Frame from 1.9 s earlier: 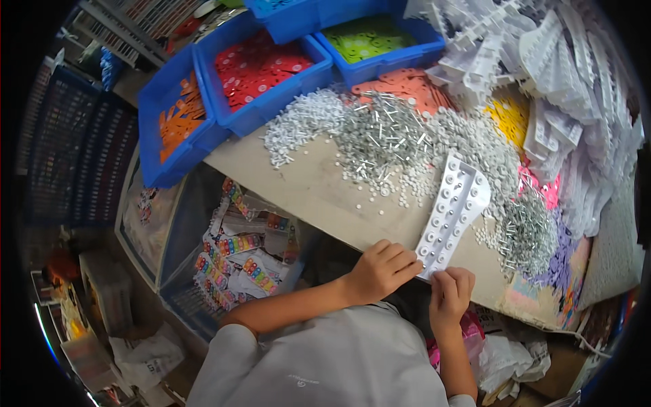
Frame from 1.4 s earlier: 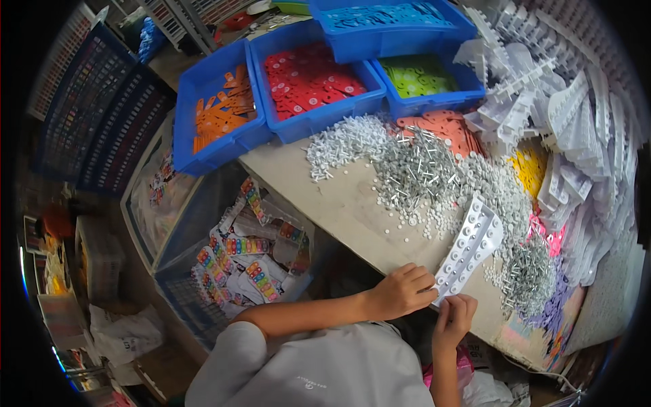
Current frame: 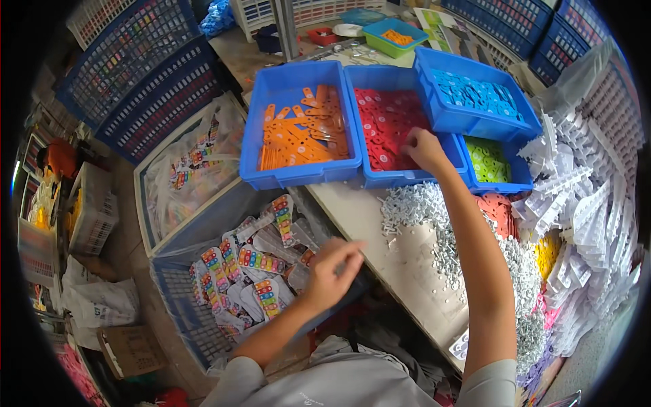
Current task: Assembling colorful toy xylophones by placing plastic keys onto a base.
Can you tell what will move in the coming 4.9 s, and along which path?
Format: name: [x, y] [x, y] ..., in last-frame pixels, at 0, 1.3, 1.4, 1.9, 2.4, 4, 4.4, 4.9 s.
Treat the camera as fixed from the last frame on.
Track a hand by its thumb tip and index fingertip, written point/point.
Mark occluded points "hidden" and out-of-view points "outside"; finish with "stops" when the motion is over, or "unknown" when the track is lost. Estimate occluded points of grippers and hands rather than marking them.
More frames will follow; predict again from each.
orange xylophone key: hidden [469, 289] [474, 300] [510, 280] [508, 292] hidden hidden hidden
red xylophone key: hidden [501, 323] [503, 325] [494, 296] [494, 297] hidden hidden [494, 297]
left hand: [359, 257]/[361, 244] [441, 281]/[444, 278] [455, 293]/[458, 290] [495, 267]/[488, 276] [497, 283]/[494, 277] [456, 91]/[450, 89] [452, 71]/[447, 70] [451, 83]/[453, 77]
right hand: [399, 153]/[409, 145] [508, 321]/[504, 318] [510, 322]/[507, 320] [498, 296]/[501, 297] [493, 296]/[517, 288] [476, 165]/[474, 162] [472, 167]/[472, 164] [484, 156]/[487, 155]

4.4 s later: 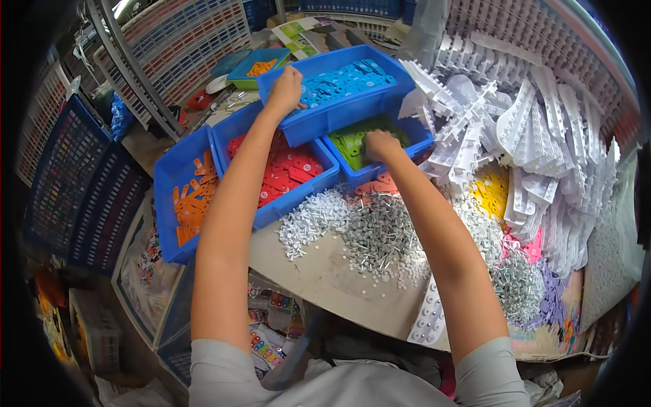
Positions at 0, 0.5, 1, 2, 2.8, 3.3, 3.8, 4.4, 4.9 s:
blue xylophone key: hidden hidden [318, 84] [447, 277] stops
green xylophone key: hidden [359, 126] [464, 267] [446, 288] stops
salmon xylophone key: hidden hidden hidden hidden hidden hidden hidden [422, 180] [416, 294]
yellow xylophone key: hidden hidden hidden hidden hidden hidden hidden [471, 184] [462, 304]
left hand: [297, 75]/[295, 76] [303, 86]/[304, 79] [315, 90]/[313, 86] [433, 274]/[432, 266] [434, 274]/[429, 266] [415, 185]/[414, 180] [402, 186]/[400, 180] [415, 178]/[412, 180] [413, 293]/[417, 273]
right hand: [366, 149]/[367, 146] [365, 136]/[369, 132] [470, 270]/[471, 268] [438, 290]/[464, 272] [438, 289]/[458, 276] [438, 290]/[455, 278] [480, 231]/[484, 224] [470, 190]/[474, 184] [466, 304]/[469, 303]

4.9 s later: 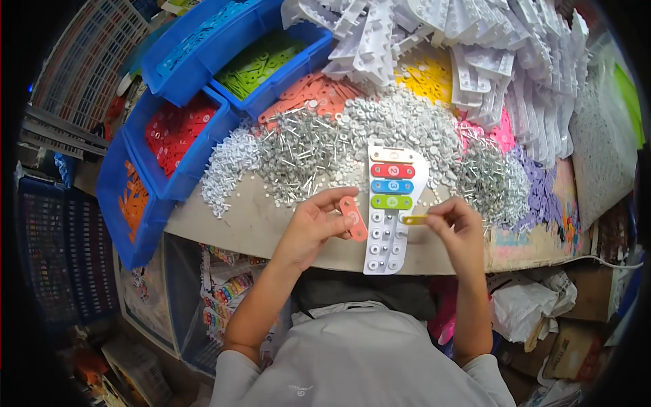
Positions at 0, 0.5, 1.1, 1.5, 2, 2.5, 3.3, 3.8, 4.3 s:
salmon xylophone key: [353, 219] [374, 221] [392, 218] stops
yellow xylophone key: [418, 220] [388, 236] stops
left hand: [352, 217]/[356, 191] [364, 219]/[363, 215] [389, 215]/[386, 197] [339, 227]/[337, 221] [334, 219]/[335, 217] [347, 224]/[346, 215] [371, 246]/[361, 216] [358, 240]/[343, 214] [356, 239]/[347, 217]
right hand: [429, 216]/[433, 214] [396, 236]/[406, 230] [393, 234]/[418, 216] [486, 190]/[487, 186] [507, 139]/[509, 134] [515, 149]/[516, 152] [388, 248]/[410, 231] [547, 212]/[548, 210] [538, 211]/[540, 203]

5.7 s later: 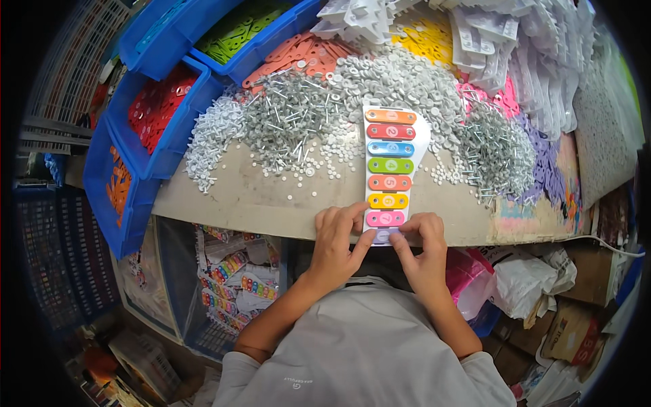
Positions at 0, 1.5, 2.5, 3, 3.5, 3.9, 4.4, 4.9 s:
left hand: [372, 232]/[366, 204] [253, 178]/[254, 175] [373, 108]/[375, 112] [382, 114]/[361, 130] [389, 112]/[374, 115] [373, 114]/[358, 115] [240, 143]/[241, 137] [237, 161]/[238, 153]
right hand: [397, 233]/[408, 230] [517, 197]/[518, 198] [422, 120]/[424, 117] [409, 118]/[420, 121] [410, 117]/[427, 122] [426, 117]/[438, 123] [514, 193]/[518, 186] [526, 193]/[526, 192]

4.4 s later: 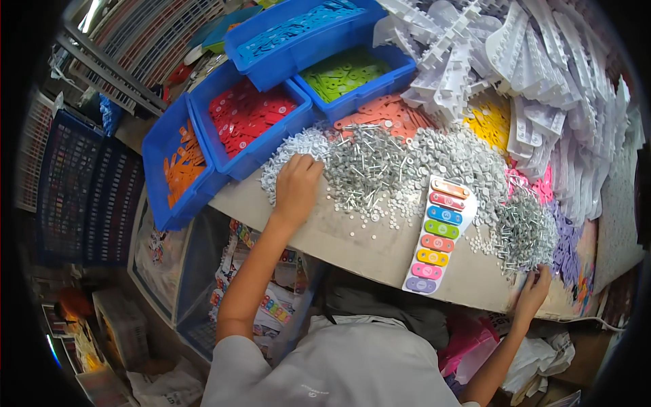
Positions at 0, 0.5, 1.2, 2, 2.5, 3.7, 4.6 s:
left hand: [318, 173]/[320, 168] [313, 188]/[315, 181] [411, 208]/[415, 206] [435, 193]/[431, 190] [441, 197]/[425, 194] [281, 196]/[280, 192] [320, 201]/[319, 200]
right hand: [534, 272]/[539, 266] [544, 273]/[544, 272] [479, 219]/[475, 211] [464, 199]/[465, 204] [457, 203]/[470, 196] [544, 280]/[548, 275] [545, 277]/[548, 275]

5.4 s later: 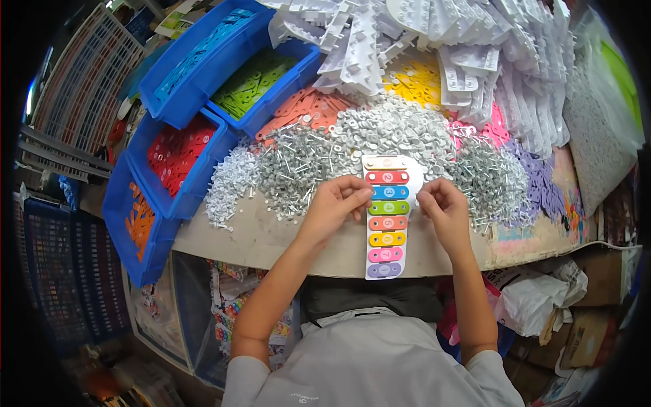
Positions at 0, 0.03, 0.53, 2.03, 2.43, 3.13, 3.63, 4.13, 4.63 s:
small white plastic pin: [417, 195] [415, 193] hidden hidden hidden [403, 190] stops
left hand: [365, 190]/[370, 190] [367, 189]/[371, 190] [375, 192]/[375, 193] [384, 188]/[367, 179] [380, 190]/[366, 177] [233, 230]/[230, 226] [233, 226]/[231, 223] [313, 239]/[308, 229] [364, 203]/[366, 204]
right hand: [420, 195]/[420, 194] [419, 193]/[417, 192] [408, 188]/[406, 190] [401, 190]/[410, 166] [401, 186]/[413, 163] [527, 215]/[532, 210] [522, 222]/[523, 222] [522, 220]/[522, 217] [411, 205]/[411, 205]

